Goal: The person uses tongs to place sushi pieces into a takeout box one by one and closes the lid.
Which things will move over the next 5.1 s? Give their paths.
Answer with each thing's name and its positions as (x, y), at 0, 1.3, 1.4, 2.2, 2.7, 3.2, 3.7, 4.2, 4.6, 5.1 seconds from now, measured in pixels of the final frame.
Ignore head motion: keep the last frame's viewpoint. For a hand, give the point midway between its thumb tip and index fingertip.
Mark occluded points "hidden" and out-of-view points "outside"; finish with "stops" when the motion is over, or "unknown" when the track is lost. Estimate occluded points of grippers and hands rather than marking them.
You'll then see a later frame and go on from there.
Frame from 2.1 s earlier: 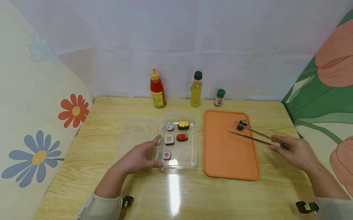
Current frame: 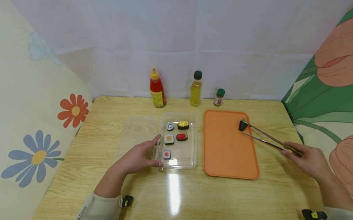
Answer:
metal tongs: (272, 141) (262, 137) (262, 137) (260, 134) (255, 134) (248, 132) (241, 131) (232, 131) (224, 133) (215, 138)
cone-shaped sushi hand roll: (243, 125) (239, 125) (239, 125) (237, 124) (230, 124) (222, 124) (214, 124) (204, 125) (196, 129) (188, 135)
right hand: (270, 146) (260, 142) (260, 142) (259, 140) (254, 139) (248, 138) (241, 136) (233, 136) (225, 138) (217, 141)

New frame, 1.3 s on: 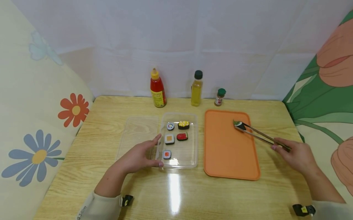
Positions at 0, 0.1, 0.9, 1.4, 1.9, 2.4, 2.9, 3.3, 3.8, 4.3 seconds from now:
metal tongs: (263, 137) (263, 137) (261, 135) (256, 134) (249, 133) (241, 132) (232, 132) (224, 134) (216, 138) (209, 143)
cone-shaped sushi hand roll: (240, 125) (240, 125) (238, 124) (231, 124) (223, 124) (214, 124) (205, 125) (197, 129) (189, 136) (183, 144)
right hand: (261, 142) (261, 142) (260, 141) (255, 140) (249, 138) (242, 136) (234, 136) (226, 138) (218, 141) (210, 144)

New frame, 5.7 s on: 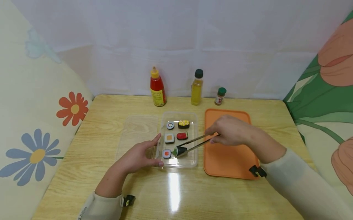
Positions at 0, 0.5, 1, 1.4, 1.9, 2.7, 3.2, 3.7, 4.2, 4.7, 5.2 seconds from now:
metal tongs: (199, 142) (199, 142) (202, 141) (208, 140) (217, 137) (229, 140) (237, 142) (247, 139) (258, 140) (268, 139) (275, 140)
right hand: (195, 140) (195, 139) (200, 138) (206, 137) (216, 137) (228, 142) (237, 145) (245, 145) (255, 145) (264, 144) (271, 144)

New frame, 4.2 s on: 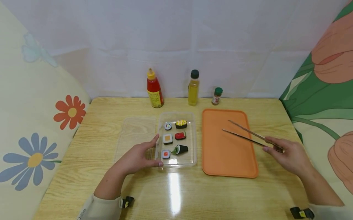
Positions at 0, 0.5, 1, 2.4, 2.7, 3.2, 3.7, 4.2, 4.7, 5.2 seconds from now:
metal tongs: (254, 138) (264, 137) (271, 138) (274, 143) stops
right hand: (252, 143) (261, 143) (268, 142) (266, 149) (266, 149) (267, 147) (262, 142) (246, 139) (230, 139) (211, 141)

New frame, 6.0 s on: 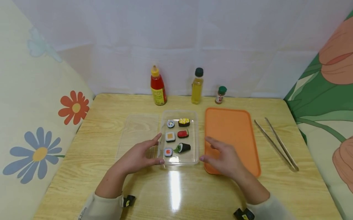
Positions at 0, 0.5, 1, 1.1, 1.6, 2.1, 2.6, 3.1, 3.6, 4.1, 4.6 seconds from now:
clear plastic lid: (139, 137) (139, 137) (139, 137) (139, 137) (139, 137) (139, 137) (139, 137) (139, 137) (137, 137) (132, 138) (132, 136)
left hand: (152, 146) (149, 146) (139, 145) (136, 145) (123, 145) (114, 148) (112, 153) (109, 156) (108, 155) (99, 151) (95, 141)
right hand: (191, 147) (181, 148) (162, 151) (158, 153) (138, 163) (130, 172) (130, 164) (133, 159) (132, 159) (128, 159) (135, 149)

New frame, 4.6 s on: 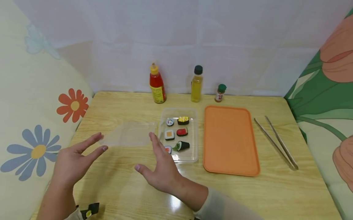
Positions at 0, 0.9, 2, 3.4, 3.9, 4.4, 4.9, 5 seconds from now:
clear plastic lid: (130, 134) (121, 138) (124, 135) (176, 123) (177, 131) stops
left hand: (94, 139) (79, 132) (87, 126) (145, 123) (149, 126) (150, 129) stops
right hand: (133, 147) (134, 146) (147, 147) (183, 133) (185, 135) stops

